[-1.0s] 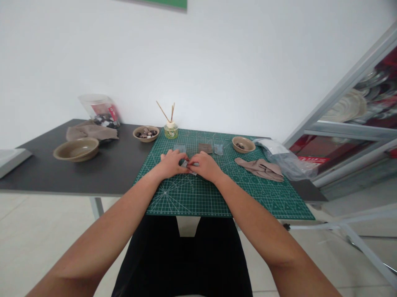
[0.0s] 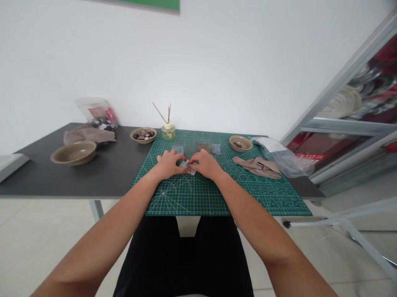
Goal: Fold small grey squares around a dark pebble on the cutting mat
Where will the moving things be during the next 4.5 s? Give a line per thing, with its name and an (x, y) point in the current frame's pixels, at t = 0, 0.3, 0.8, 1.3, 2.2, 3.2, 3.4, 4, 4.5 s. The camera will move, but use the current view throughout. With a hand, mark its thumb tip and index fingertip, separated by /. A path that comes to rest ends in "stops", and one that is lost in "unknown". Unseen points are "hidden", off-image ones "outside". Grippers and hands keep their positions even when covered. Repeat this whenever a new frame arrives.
small light grey sandpaper square: (188, 167) (187, 168) (187, 168) (188, 167) (189, 166) (190, 164) (192, 157) stops
small dark pebble: (189, 163) (189, 163) (188, 163) (188, 163) (189, 166) (182, 157) (181, 156) (184, 156) (184, 155)
left hand: (190, 171)/(185, 162) (190, 170)/(184, 163) (190, 170)/(184, 162) (190, 171)/(185, 162) (186, 166)/(187, 162) (183, 159)/(181, 158) stops
right hand: (188, 166)/(189, 167) (183, 167)/(183, 168) (185, 166)/(185, 167) (188, 166)/(187, 167) (190, 166)/(192, 161) (189, 168)/(191, 159) (191, 159)/(192, 156) stops

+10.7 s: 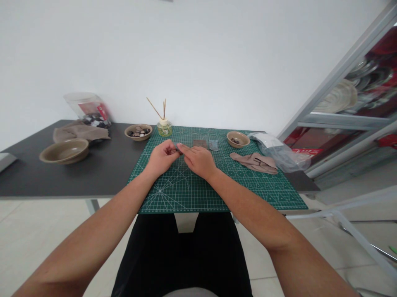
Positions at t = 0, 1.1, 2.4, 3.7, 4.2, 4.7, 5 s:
small light grey sandpaper square: (177, 146) (178, 146) (178, 147) (189, 154) stops
left hand: (179, 153)/(173, 154) (181, 152)/(172, 153) (181, 153)/(173, 153) (185, 157)/(181, 154) stops
right hand: (185, 155)/(177, 145) (187, 155)/(180, 144) (186, 155)/(178, 145) (185, 155)/(183, 152) stops

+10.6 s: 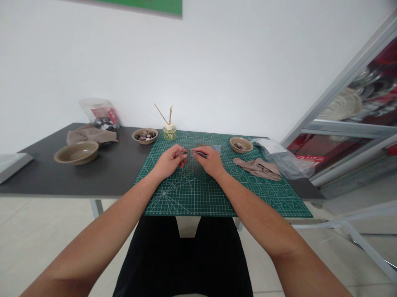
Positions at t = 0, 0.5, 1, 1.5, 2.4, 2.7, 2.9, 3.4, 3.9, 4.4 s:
small light grey sandpaper square: (199, 154) (194, 156) (196, 158) (196, 157) (197, 157) (196, 156) (196, 156) (197, 157) (194, 164) (193, 168)

